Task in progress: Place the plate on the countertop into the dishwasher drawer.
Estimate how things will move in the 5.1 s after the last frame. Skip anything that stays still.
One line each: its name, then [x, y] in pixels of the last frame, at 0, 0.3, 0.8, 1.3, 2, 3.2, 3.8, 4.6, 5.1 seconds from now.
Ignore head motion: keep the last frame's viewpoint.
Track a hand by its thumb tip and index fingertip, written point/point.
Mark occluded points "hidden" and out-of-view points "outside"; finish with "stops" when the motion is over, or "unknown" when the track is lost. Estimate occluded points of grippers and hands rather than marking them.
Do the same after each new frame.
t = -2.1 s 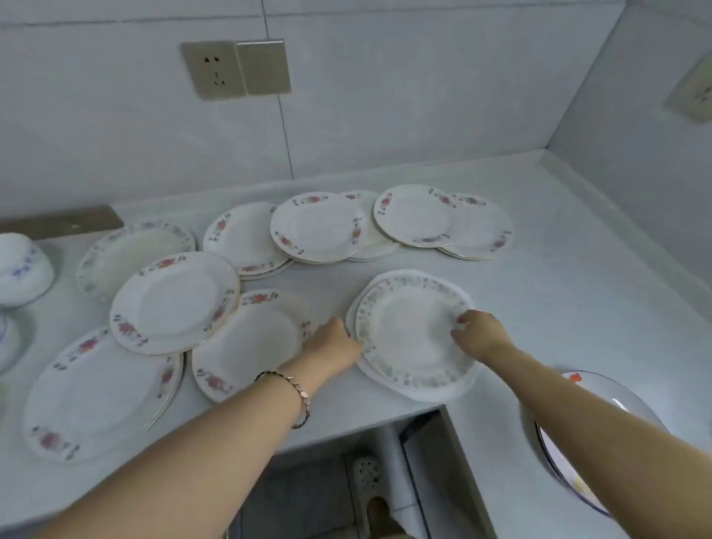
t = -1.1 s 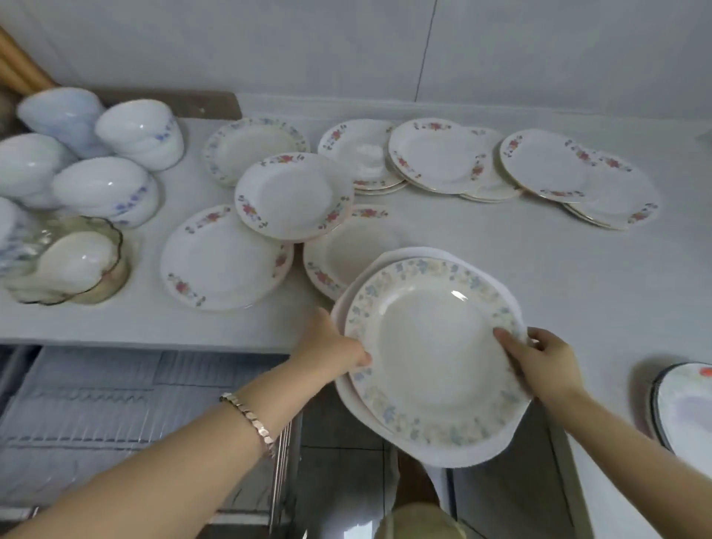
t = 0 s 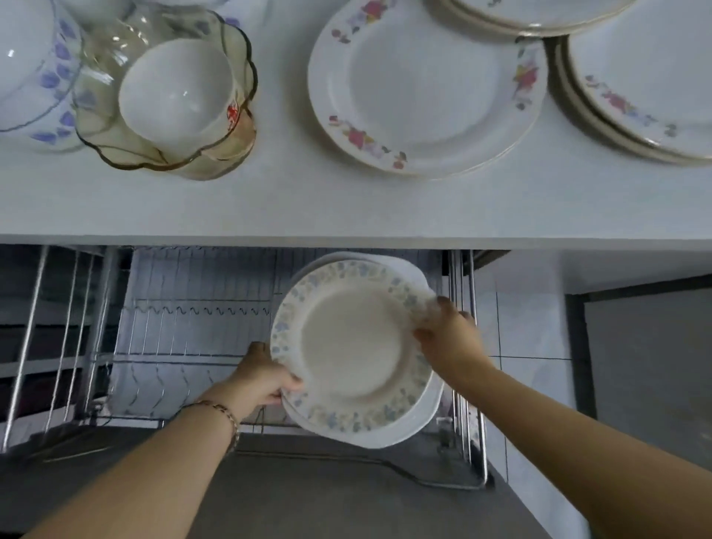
stack of blue-floral plate and white scalloped plates: [356, 348] [359, 315] [367, 303] [372, 295] [373, 299] [373, 299] [373, 299] [373, 299] hidden
pink-floral gold-rimmed plates: [540, 13] [540, 13] [540, 13] [540, 13] [540, 13] [504, 120] [446, 398] [371, 301] [375, 299]
left hand: [303, 388]/[290, 361] [321, 352]/[305, 332] [329, 335]/[308, 317] [344, 324]/[318, 310] [360, 109]/[331, 92] [462, 128]/[431, 87] [373, 449]/[369, 427] [318, 300]/[304, 293] [325, 317]/[323, 299]
right hand: [428, 329]/[432, 298] [417, 298]/[423, 279] [409, 331]/[424, 331] [433, 311]/[432, 307] [521, 115]/[510, 134] outside [591, 453]/[578, 423] [426, 318]/[430, 309] [407, 336]/[415, 332]

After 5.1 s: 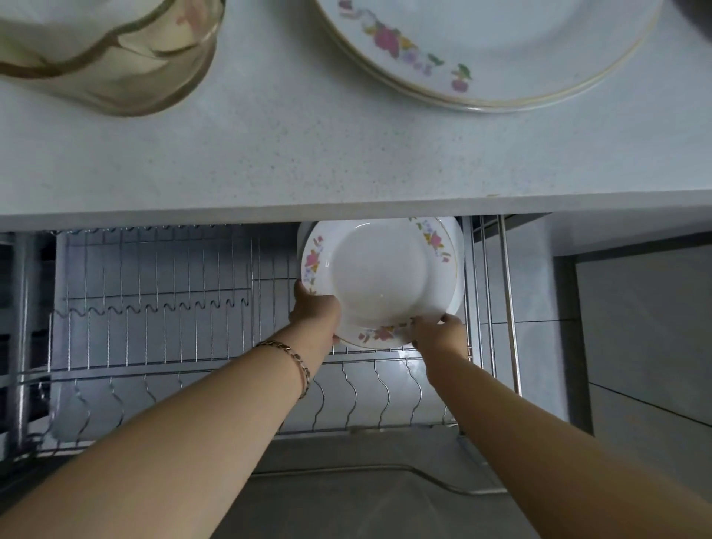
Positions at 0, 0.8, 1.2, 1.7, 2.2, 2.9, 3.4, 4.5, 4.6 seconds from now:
pink-floral gold-rimmed plates: [379, 280] [586, 279] [586, 279] [586, 279] [586, 279] [586, 279] hidden hidden hidden
pink-floral gold-rimmed plates: outside outside outside outside outside [380, 293] [387, 272] [433, 271] [433, 271]
pink-floral gold-rimmed plates: [489, 39] [489, 39] [489, 39] [489, 39] [489, 39] [489, 39] [489, 39] outside [466, 4]
left hand: [321, 305]/[315, 283] [469, 279]/[476, 272] outside outside/[659, 50] [547, 415]/[504, 336] [310, 293]/[303, 278] [325, 282]/[312, 256] [340, 42]/[336, 28] [336, 57]/[340, 33]
right hand: [420, 320]/[425, 314] [524, 293]/[505, 282] outside outside outside [443, 304]/[449, 307] [446, 298]/[446, 296] [599, 3]/[584, 32] [606, 34]/[593, 43]

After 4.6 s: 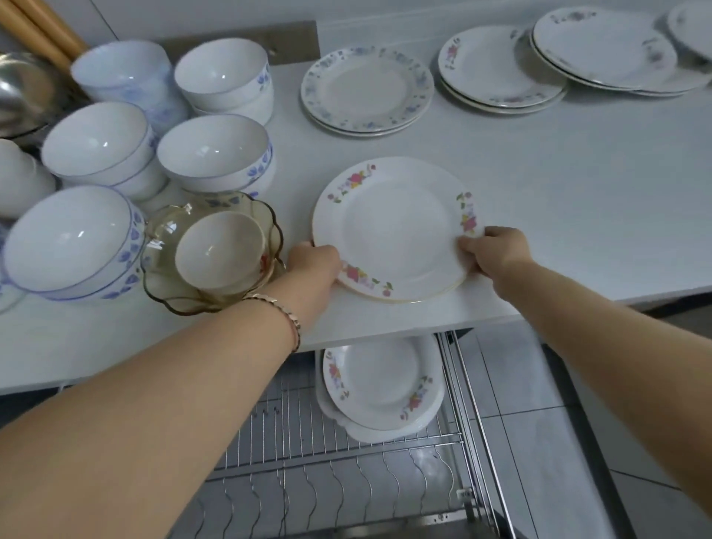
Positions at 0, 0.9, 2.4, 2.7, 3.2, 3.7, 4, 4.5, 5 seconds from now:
pink-floral gold-rimmed plates: [395, 229] [382, 446] [391, 387] stops
pink-floral gold-rimmed plates: [602, 48] [602, 48] [602, 48] [602, 48] [602, 48] [602, 48] [608, 45] [629, 58] outside
left hand: [332, 268]/[333, 252] [324, 495]/[326, 464] [408, 405]/[427, 419] [688, 319]/[690, 328] outside [650, 44]/[647, 51] [563, 40]/[527, 49] [567, 67]/[548, 63] [701, 185]/[705, 168]
right hand: [457, 246]/[458, 245] [439, 442]/[442, 457] [497, 413]/[486, 402] outside outside outside [670, 35]/[671, 50] [684, 60]/[683, 68] outside

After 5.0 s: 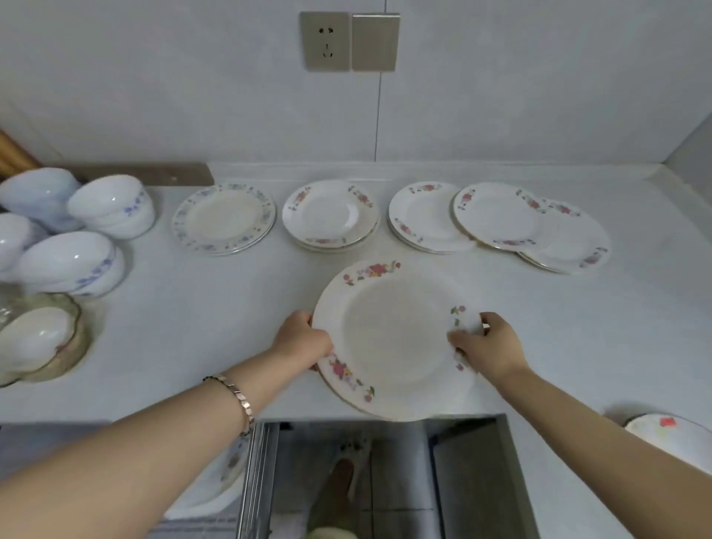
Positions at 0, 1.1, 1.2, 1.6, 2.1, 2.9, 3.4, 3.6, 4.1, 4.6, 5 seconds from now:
pink-floral gold-rimmed plates: [396, 338] [162, 509] [173, 495] [184, 468] [188, 461] [188, 441] stops
dark-rimmed plates with orange flowers: [681, 482] [681, 482] [681, 482] [681, 482] [681, 482] [681, 482] [681, 482] [681, 482] [683, 509] [590, 432] outside
left hand: [328, 349]/[331, 337] [99, 514]/[115, 495] [114, 496]/[129, 476] [133, 453]/[149, 429] [143, 474]/[152, 456] [225, 483]/[243, 480] [518, 486]/[527, 476] [570, 477]/[570, 455] [612, 451]/[626, 448] [524, 399]/[539, 393] outside/[308, 522]
right hand: [452, 334]/[458, 330] [195, 521]/[220, 505] [206, 508]/[229, 494] [220, 485]/[230, 475] [214, 490]/[232, 479] [292, 514]/[301, 512] outside/[637, 532] outside outside [692, 471]/[666, 448] outside/[441, 538]

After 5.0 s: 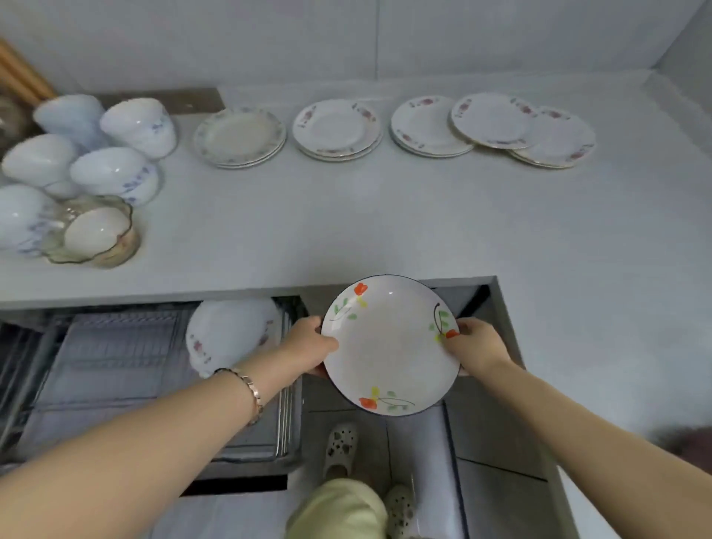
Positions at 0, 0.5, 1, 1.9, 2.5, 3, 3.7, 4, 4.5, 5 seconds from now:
dark-rimmed plates with orange flowers: [390, 345] [233, 380] [227, 342] [219, 328] stops
pink-floral gold-rimmed plates: [496, 120] [496, 120] [496, 120] [496, 120] [496, 120] [496, 120] [496, 123] [485, 125] [390, 262] [206, 398]
left hand: [334, 345]/[339, 330] [177, 379]/[193, 372] [189, 331]/[197, 326] [204, 357]/[212, 363] [381, 232]/[390, 233] [445, 147]/[450, 150] [458, 129]/[455, 126] [439, 142]/[437, 130] [334, 298]/[335, 284] [157, 439]/[170, 420]
right hand: [444, 336]/[441, 339] [270, 366]/[276, 364] [263, 329]/[265, 327] [260, 362]/[267, 367] [483, 239]/[479, 248] [533, 168]/[525, 174] [530, 140]/[532, 144] [525, 143]/[530, 138] [440, 270]/[446, 254] [264, 405]/[270, 382]

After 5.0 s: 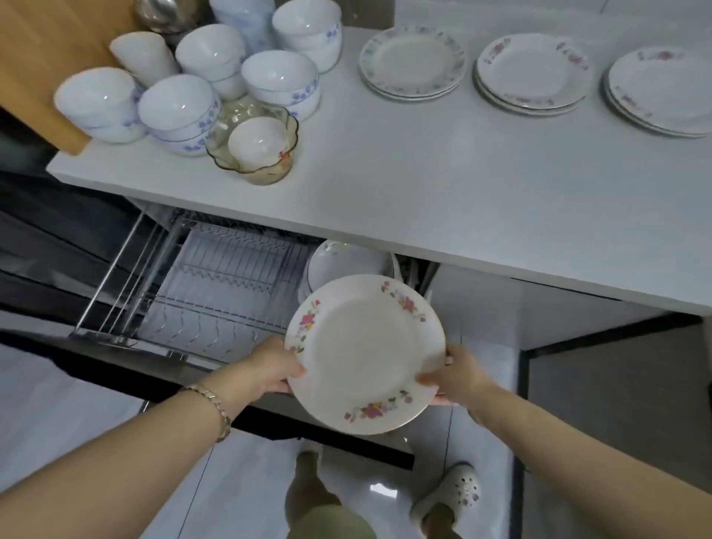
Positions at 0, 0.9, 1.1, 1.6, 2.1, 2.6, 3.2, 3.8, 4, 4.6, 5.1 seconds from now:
pink-floral gold-rimmed plates: [365, 353] [241, 277] [248, 273] [246, 273] [249, 270] [251, 268] [244, 253] hidden hidden hidden hidden
pink-floral gold-rimmed plates: [663, 91] [663, 91] [663, 91] [663, 91] [663, 91] [663, 91] [663, 91] [663, 91] [663, 91] [669, 101] outside
left hand: [300, 375]/[307, 358] [214, 304]/[217, 296] [219, 298]/[220, 287] [230, 308]/[229, 305] [228, 301]/[227, 300] [233, 299]/[222, 302] [372, 289]/[370, 300] [627, 171]/[637, 181] [656, 118]/[649, 123] [628, 68]/[608, 69] [658, 84]/[654, 82]
right hand: [417, 379]/[421, 354] [270, 303]/[287, 292] [277, 305]/[289, 300] [286, 307]/[286, 303] [294, 316]/[294, 312] [297, 329]/[292, 325] [437, 328]/[431, 323] outside outside outside outside

